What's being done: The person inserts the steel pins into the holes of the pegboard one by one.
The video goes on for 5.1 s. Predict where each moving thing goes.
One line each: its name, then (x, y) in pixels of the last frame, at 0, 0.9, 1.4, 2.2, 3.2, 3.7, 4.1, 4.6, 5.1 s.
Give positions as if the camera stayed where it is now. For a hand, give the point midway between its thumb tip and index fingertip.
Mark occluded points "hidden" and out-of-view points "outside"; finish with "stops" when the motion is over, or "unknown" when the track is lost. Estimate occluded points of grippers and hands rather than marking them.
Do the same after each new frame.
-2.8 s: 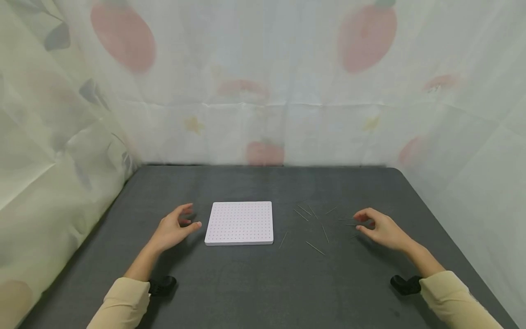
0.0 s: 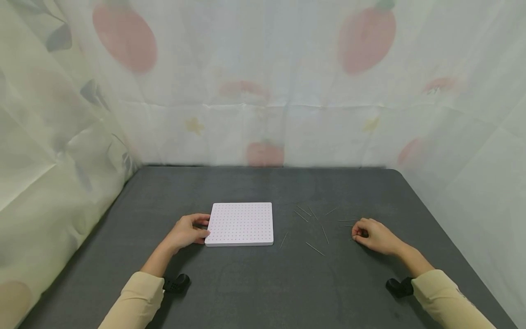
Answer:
thin steel pin: (354, 235) (353, 233) (343, 228) (324, 215) (291, 209) (272, 210) (257, 212) (243, 216) (232, 219)
right hand: (350, 239) (348, 236) (339, 229) (319, 215) (288, 208) (268, 208) (253, 209) (239, 212) (226, 216)

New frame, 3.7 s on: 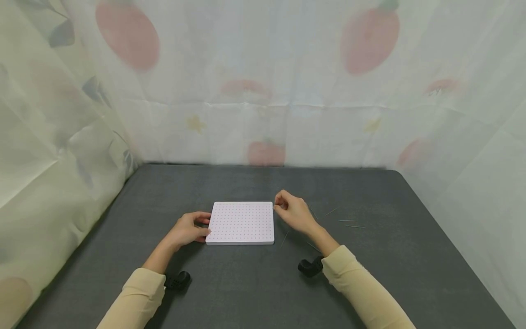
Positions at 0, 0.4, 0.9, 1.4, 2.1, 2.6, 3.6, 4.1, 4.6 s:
thin steel pin: (274, 209) (258, 211) (244, 215) (233, 218) (225, 221) stops
right hand: (270, 207) (254, 208) (240, 211) (228, 214) (219, 218) (217, 217) (220, 218) (235, 216) (257, 211)

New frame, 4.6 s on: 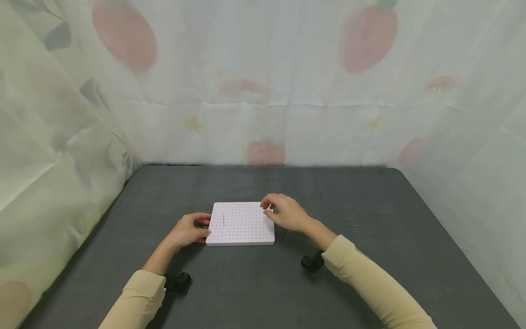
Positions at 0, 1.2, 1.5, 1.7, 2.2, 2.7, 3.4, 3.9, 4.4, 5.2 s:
thin steel pin: (354, 225) (354, 225) (354, 225) (354, 225) (354, 225) (354, 225) (354, 226) (354, 226) (351, 222) (336, 210)
right hand: (257, 211) (318, 206) (332, 209) (338, 212) (349, 219) (350, 225) (351, 228) (351, 228) (349, 223) (332, 211)

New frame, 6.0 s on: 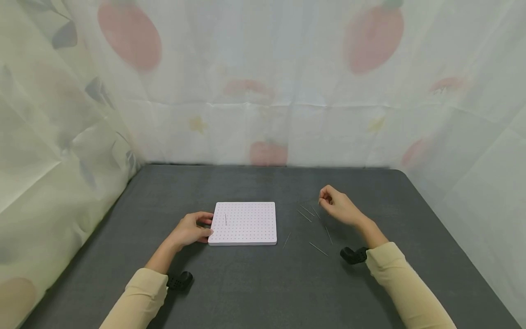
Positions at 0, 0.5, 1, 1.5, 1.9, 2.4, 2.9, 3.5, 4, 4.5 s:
thin steel pin: (319, 202) (302, 202) (286, 203) (267, 206) (254, 209) (243, 213) (235, 216) (231, 218) stops
right hand: (315, 202) (298, 201) (282, 199) (263, 201) (250, 204) (238, 210) (229, 212) (224, 215) stops

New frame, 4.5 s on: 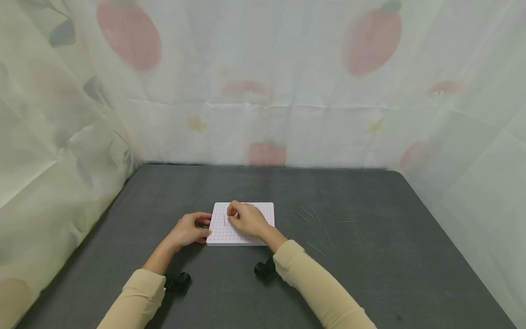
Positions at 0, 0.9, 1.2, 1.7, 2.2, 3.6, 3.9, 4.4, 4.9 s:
right hand: (223, 217) (248, 211) (260, 212) (279, 212) (305, 211) (342, 218) (342, 220) stops

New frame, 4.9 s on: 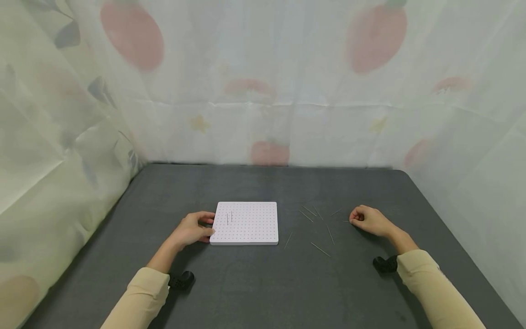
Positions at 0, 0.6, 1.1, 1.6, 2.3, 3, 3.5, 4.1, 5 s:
thin steel pin: (349, 221) (348, 220) (344, 214) (335, 206) (318, 202) (299, 201) (283, 202) (263, 207) (241, 212)
right hand: (346, 223) (346, 221) (341, 214) (332, 207) (314, 200) (295, 199) (280, 199) (258, 203) (236, 208)

